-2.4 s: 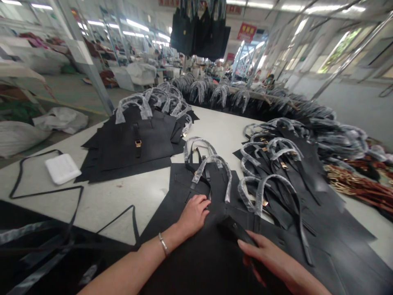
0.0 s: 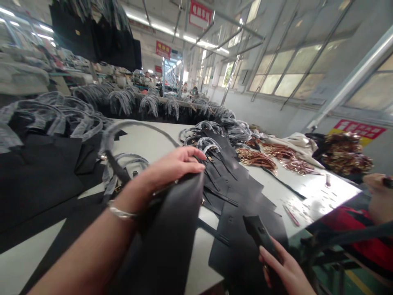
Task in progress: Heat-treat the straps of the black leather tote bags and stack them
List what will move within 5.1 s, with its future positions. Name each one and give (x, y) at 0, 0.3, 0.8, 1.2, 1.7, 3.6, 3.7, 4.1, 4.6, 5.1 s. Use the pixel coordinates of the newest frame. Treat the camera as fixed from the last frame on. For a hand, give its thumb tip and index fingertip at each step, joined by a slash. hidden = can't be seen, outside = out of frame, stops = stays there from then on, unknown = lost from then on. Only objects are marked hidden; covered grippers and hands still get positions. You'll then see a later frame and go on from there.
black handheld heat tool with hose: (263, 244) (255, 242) (225, 250) (220, 248) (213, 246) hidden hidden hidden hidden (255, 233)
black leather tote bag: (166, 242) (194, 273) (190, 290) (184, 289) (160, 272) (57, 238) (10, 228) outside stops
black leather tote bag with gold clasp: (246, 254) (246, 254) (246, 254) (246, 254) (246, 254) (246, 254) (246, 254) (246, 254) (246, 254) (235, 256)
left hand: (186, 169)/(190, 167) (202, 244)/(206, 240) (195, 252)/(198, 245) (186, 263)/(186, 244) (164, 219)/(161, 207) (90, 179)/(81, 157) (14, 147)/outside (40, 189)/(4, 175) (146, 214)/(151, 204) (209, 262)/(211, 251)
right hand: (260, 244)/(261, 233) (252, 242)/(251, 228) (218, 251)/(213, 239) (211, 251)/(210, 232) (208, 249)/(210, 231) unknown

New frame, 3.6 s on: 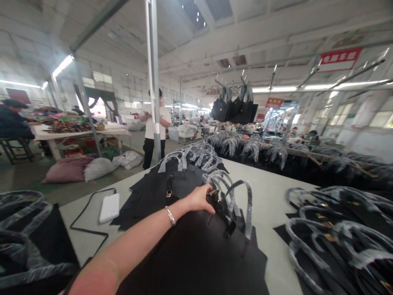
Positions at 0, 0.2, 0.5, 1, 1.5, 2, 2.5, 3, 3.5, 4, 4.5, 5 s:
black leather tote bag: (187, 250) (177, 223) (164, 205) stops
left hand: (214, 213)/(212, 191) (194, 176)/(195, 160) (187, 201)/(180, 185) outside/(251, 285) unknown

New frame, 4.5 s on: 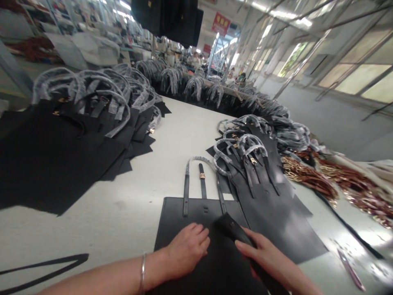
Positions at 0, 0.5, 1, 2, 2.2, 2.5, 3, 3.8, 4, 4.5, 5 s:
black handheld heat tool with hose: (241, 243) (217, 225) (205, 218) (215, 212) (217, 221) (200, 230) (193, 232) (193, 231) (191, 231) (198, 218) (197, 229)
black leather tote bag with gold clasp: (203, 250) (192, 237) (192, 237) (192, 237) (195, 242) (200, 236) (208, 235) (208, 235) (208, 233) (211, 232) (213, 242)
left hand: (206, 250)/(212, 241) (205, 261)/(210, 247) (206, 259)/(207, 247) (221, 238)/(223, 225) (195, 225)/(201, 218) (172, 208)/(172, 207) (171, 188)/(171, 191) (168, 191)/(168, 192) (173, 213)/(173, 204) (181, 217)/(185, 211) (183, 222)/(189, 216)
right hand: (235, 241)/(231, 231) (207, 221)/(206, 221) (195, 214)/(197, 218) (206, 216)/(212, 201) (209, 225)/(215, 211) (195, 235)/(198, 217) (189, 239)/(190, 221) (191, 240)/(190, 220) (191, 242)/(190, 220) (196, 230)/(190, 208) (196, 235)/(192, 211)

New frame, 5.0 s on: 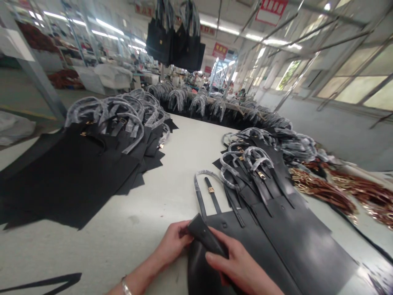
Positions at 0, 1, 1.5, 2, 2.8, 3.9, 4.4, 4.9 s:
black handheld heat tool with hose: (211, 243) (222, 242) (227, 242) (226, 249) (234, 255) (243, 247) (251, 264) (261, 266)
black leather tote bag with gold clasp: (227, 258) (177, 228) (174, 239) (178, 266) (181, 280) (183, 274) (183, 272) (182, 269)
left hand: (196, 237)/(201, 230) (191, 179)/(192, 183) (185, 181)/(189, 183) (195, 220)/(191, 217) (202, 234)/(204, 236) (198, 240)/(200, 223) (173, 207)/(174, 208) (163, 201)/(160, 199)

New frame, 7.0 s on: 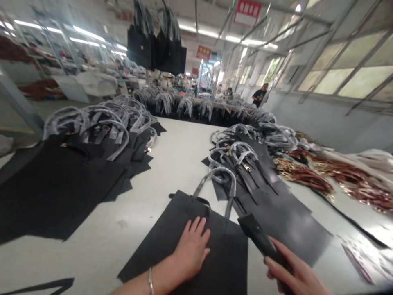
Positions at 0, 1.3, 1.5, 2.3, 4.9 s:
black handheld heat tool with hose: (263, 244) (229, 242) (229, 240) (209, 240) hidden
black leather tote bag with gold clasp: (193, 246) (188, 263) stops
left hand: (208, 253)/(211, 236) (211, 260)/(213, 247) (212, 259)/(212, 247) (211, 262)/(212, 253) (226, 199)/(220, 191)
right hand: (266, 261)/(263, 242) (220, 237)/(217, 233) (222, 238)/(220, 235) (198, 236)/(195, 233) unknown

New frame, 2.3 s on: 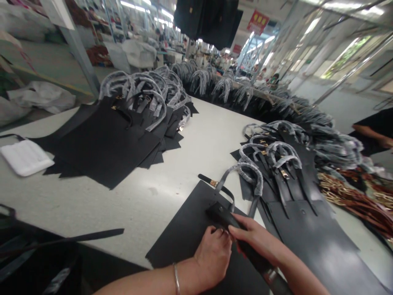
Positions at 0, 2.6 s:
left hand: (230, 252)/(233, 244) (255, 198)/(249, 187)

